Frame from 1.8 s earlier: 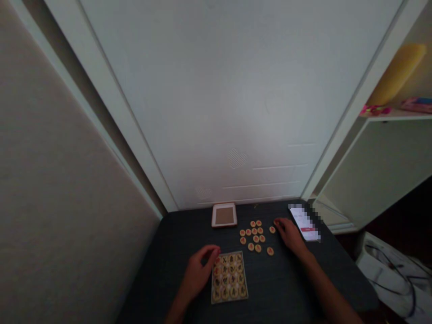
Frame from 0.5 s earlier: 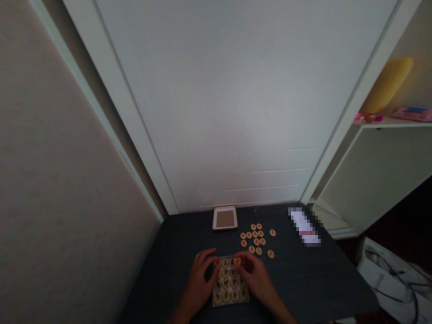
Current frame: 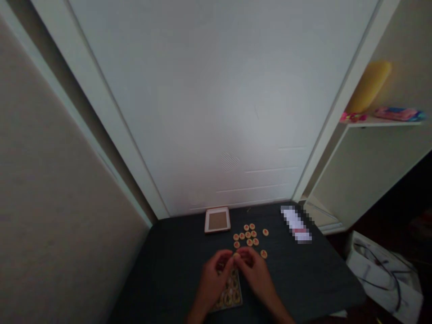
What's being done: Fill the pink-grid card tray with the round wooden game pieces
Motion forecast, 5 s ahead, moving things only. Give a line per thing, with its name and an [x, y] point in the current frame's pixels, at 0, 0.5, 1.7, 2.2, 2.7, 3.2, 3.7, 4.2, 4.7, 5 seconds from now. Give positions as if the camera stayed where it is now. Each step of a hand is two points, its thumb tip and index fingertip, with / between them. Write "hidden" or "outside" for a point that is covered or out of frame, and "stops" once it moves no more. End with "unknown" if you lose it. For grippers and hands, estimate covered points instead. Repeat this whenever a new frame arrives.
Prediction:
round wooden game piece: [236, 257] [238, 255] [223, 264] [220, 259] [224, 260] [239, 267] [220, 270] [231, 256] [227, 254] [222, 256]
left hand: [234, 263]/[235, 259] [240, 258]/[240, 258] [224, 267]/[225, 264] [222, 262]/[223, 256] [225, 261]/[227, 258] [205, 271]/[209, 269] [208, 283]/[211, 271] [206, 269]/[208, 260] [216, 261]/[217, 252] [221, 259]/[224, 256]
right hand: [237, 260]/[235, 257] [240, 259]/[238, 256] [224, 267]/[223, 262] [221, 265]/[220, 255] [225, 263]/[224, 259] [238, 270]/[234, 266] [220, 270]/[219, 269] [231, 253]/[231, 253] [227, 255]/[227, 252] [222, 259]/[222, 256]

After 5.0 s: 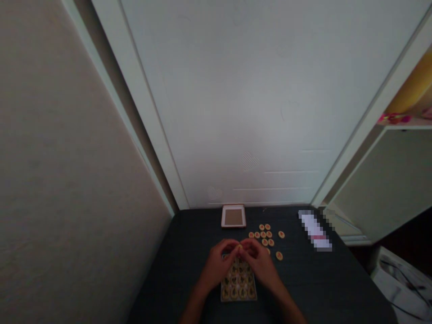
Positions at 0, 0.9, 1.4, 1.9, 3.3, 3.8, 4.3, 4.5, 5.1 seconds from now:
round wooden game piece: [240, 248] [235, 261] [235, 260] [233, 260] hidden hidden hidden hidden hidden
round wooden game piece: [279, 256] [279, 256] [279, 256] [279, 256] [279, 256] [279, 256] [279, 256] [278, 255] [273, 261]
left hand: [239, 250]/[241, 247] [226, 265]/[229, 259] [225, 270]/[229, 260] [228, 265]/[231, 258] [233, 257]/[235, 256] [241, 247]/[244, 246] [234, 256]/[237, 252] [234, 253]/[236, 252] [268, 260]/[269, 255]
right hand: [240, 250]/[239, 247] [237, 261]/[235, 263] [237, 264]/[233, 265] [242, 263]/[236, 264] [280, 260]/[279, 256] [279, 259]/[278, 256] [279, 259]/[279, 255] [279, 259]/[279, 255] [275, 268]/[273, 258]

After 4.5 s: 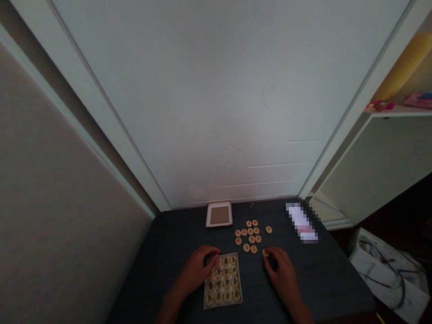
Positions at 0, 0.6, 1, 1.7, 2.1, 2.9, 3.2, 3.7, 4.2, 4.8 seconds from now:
round wooden game piece: [265, 253] [258, 262] [257, 269] [266, 251] [265, 251] hidden hidden hidden hidden hidden
round wooden game piece: [254, 249] [254, 249] [254, 249] [254, 249] [254, 249] [254, 249] [253, 250] [260, 248] [264, 239] [265, 240]
left hand: [218, 256]/[221, 254] [252, 263]/[254, 257] [253, 265]/[256, 266] [238, 241]/[237, 240] [236, 240]/[236, 240] [246, 247]/[249, 247] [245, 244]/[247, 243] [239, 241]/[240, 239] [232, 240]/[234, 240] [248, 231]/[250, 233]
right hand: [265, 257]/[265, 253] [260, 270]/[259, 260] [260, 276]/[258, 268] [267, 258]/[266, 253] [268, 257]/[266, 252] [263, 259]/[258, 251] [259, 257]/[254, 249] [267, 255]/[262, 249] [270, 245]/[266, 240] [268, 228]/[255, 224]

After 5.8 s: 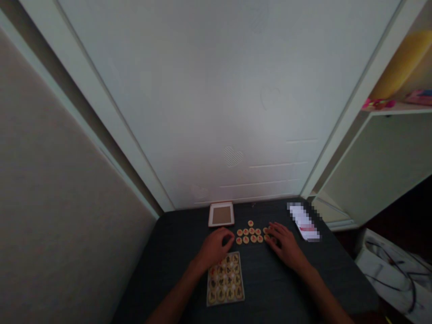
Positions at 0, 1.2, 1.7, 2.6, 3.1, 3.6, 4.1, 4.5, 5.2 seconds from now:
round wooden game piece: [265, 230] [265, 229] [262, 228] [238, 258] [238, 257] [240, 255] [237, 257] [237, 258] [229, 259]
left hand: [233, 239]/[235, 239] [207, 242]/[207, 241] [212, 247]/[213, 247] [238, 260]/[239, 255] [220, 268]/[222, 260] [221, 265]/[223, 258] [220, 265]/[223, 259] [219, 265]/[223, 259] [219, 269]/[223, 261]
right hand: [269, 240]/[265, 231] [267, 230]/[264, 230] [260, 228]/[259, 228] [238, 261]/[237, 256] [237, 257]/[238, 255] [239, 257]/[237, 253] [236, 259]/[235, 255] [234, 259]/[233, 257] [227, 259]/[227, 259]

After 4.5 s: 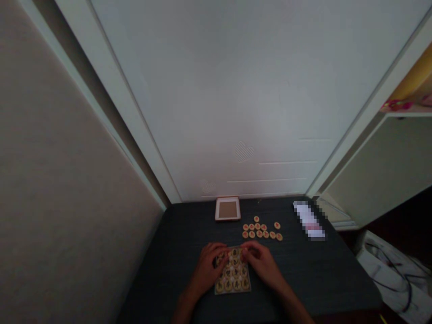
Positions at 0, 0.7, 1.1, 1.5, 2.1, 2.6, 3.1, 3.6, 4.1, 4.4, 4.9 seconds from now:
round wooden game piece: [244, 251] [236, 251] stops
left hand: [227, 256]/[231, 251] [226, 260]/[231, 253] [227, 259]/[231, 252] [232, 260]/[236, 251] [235, 256]/[237, 250] [236, 255]/[237, 250] [235, 252]/[237, 247] [247, 232]/[250, 231] stops
right hand: [243, 251]/[241, 250] [235, 252]/[234, 252] [236, 251]/[233, 251] [245, 254]/[239, 253] [246, 256]/[242, 253] [246, 256]/[242, 255] [249, 255]/[245, 256] [267, 251]/[264, 250] [278, 247]/[275, 237] stops

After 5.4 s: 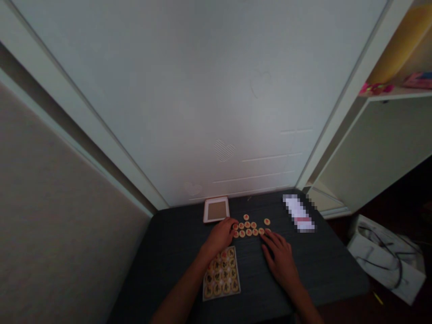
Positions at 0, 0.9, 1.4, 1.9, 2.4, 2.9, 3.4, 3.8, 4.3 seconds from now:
round wooden game piece: [236, 227] [236, 227] [236, 227] [235, 228] [236, 224] [252, 245] [259, 248] stops
left hand: [234, 231]/[239, 225] [234, 229]/[239, 225] [234, 230]/[239, 224] [234, 229]/[238, 225] [238, 228]/[241, 226] [246, 247]/[250, 241] [235, 235]/[235, 232] [221, 222]/[224, 218] [212, 224]/[216, 223]
right hand: [265, 248]/[260, 236] [266, 247]/[261, 236] [266, 247]/[261, 234] [269, 245]/[265, 234] [269, 245]/[267, 235] [253, 249]/[251, 247] [260, 251]/[258, 246] stops

